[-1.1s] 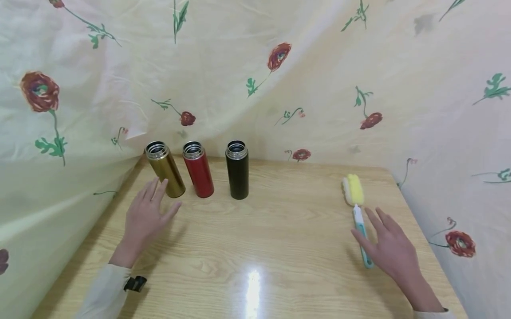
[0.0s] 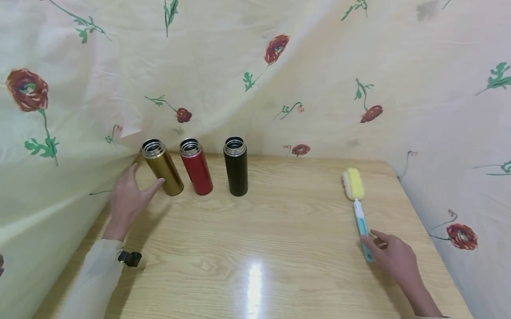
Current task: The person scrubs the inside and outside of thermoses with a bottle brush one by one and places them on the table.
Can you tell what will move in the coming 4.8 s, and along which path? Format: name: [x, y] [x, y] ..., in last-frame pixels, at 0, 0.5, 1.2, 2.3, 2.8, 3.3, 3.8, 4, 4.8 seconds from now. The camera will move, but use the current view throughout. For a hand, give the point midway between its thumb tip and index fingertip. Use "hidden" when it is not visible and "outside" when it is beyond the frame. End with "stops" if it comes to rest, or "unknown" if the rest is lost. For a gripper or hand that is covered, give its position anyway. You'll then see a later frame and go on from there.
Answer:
gold thermos: [163, 167] [163, 167] [163, 167] [163, 167] [163, 166] [164, 167] [162, 172] [162, 175] [178, 189]
bottle brush with blue handle and yellow sponge: [359, 213] [359, 212] [358, 213] [367, 201] [372, 194] [377, 192] [383, 190] [385, 186] [390, 173]
left hand: [155, 171] [163, 166] [168, 168] [167, 167] [167, 166] [167, 167] [166, 171] [166, 174] [183, 189]
right hand: [375, 233] [374, 236] [378, 239] [403, 226] [416, 212] [431, 199] [442, 188] [444, 182] [452, 162]

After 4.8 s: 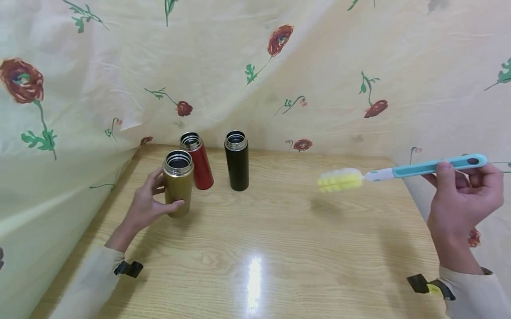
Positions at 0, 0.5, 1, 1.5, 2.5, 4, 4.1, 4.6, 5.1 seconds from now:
gold thermos: [178, 184] [197, 192] [218, 198] [231, 197] [243, 195] [247, 198] stops
bottle brush with blue handle and yellow sponge: [399, 172] [401, 163] [396, 153] [396, 143] [369, 131] [340, 138] stops
left hand: [183, 184] [203, 191] [222, 198] [235, 199] [249, 196] [253, 198] stops
right hand: [460, 160] [463, 148] [461, 134] [466, 119] [437, 102] [395, 108] [392, 108] [388, 106] [387, 107]

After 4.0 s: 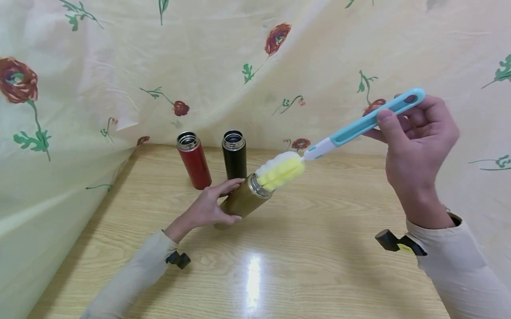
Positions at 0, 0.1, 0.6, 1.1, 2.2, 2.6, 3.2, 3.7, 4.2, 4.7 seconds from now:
bottle brush with blue handle and yellow sponge: [339, 139] [338, 139] [337, 138] [336, 140] [327, 146] [323, 148] [320, 153] [315, 157] [314, 159] [311, 158]
right hand: [396, 107] [394, 107] [389, 105] [388, 107] [377, 113] [373, 114] [370, 120] [364, 127] [362, 130] [358, 129]

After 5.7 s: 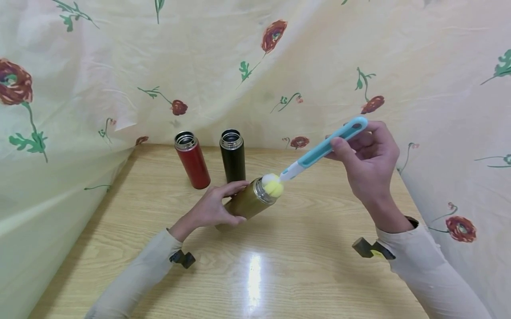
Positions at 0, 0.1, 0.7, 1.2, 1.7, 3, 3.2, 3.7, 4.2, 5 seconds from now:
bottle brush with blue handle and yellow sponge: [303, 163] [304, 163] [299, 165] [275, 182] [275, 182] [279, 182] [281, 181] [291, 176] [292, 176] [296, 174]
right hand: [348, 135] [348, 135] [343, 140] [312, 160] [311, 161] [318, 160] [321, 159] [332, 153] [336, 153] [339, 151]

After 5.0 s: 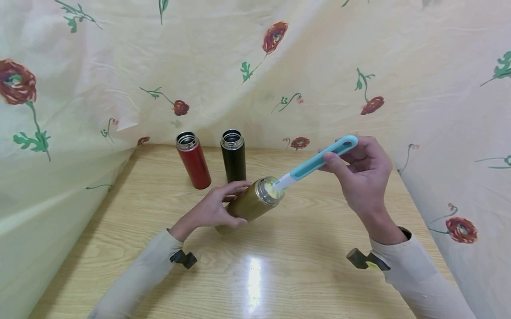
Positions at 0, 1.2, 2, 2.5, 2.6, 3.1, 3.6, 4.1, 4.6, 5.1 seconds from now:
bottle brush with blue handle and yellow sponge: [296, 174] [278, 183] [278, 185] [281, 183] [282, 182] [289, 179] [292, 179] [294, 179] [295, 179] [298, 179]
right hand: [339, 151] [313, 166] [314, 167] [318, 164] [320, 163] [328, 159] [333, 159] [336, 158] [338, 157] [342, 156]

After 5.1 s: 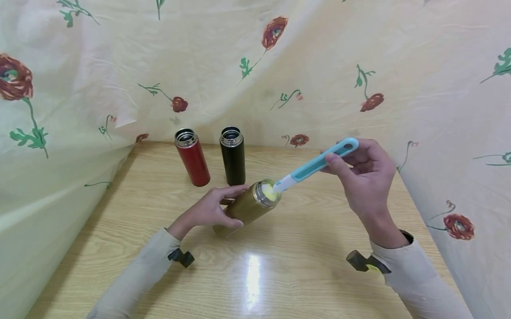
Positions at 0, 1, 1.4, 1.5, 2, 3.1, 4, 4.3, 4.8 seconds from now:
bottle brush with blue handle and yellow sponge: [298, 175] [297, 177] [294, 178] [293, 179] [280, 187] [276, 190] [281, 187] [285, 184] [291, 181]
right hand: [342, 152] [338, 154] [334, 157] [333, 158] [316, 168] [312, 173] [318, 167] [323, 164] [331, 160]

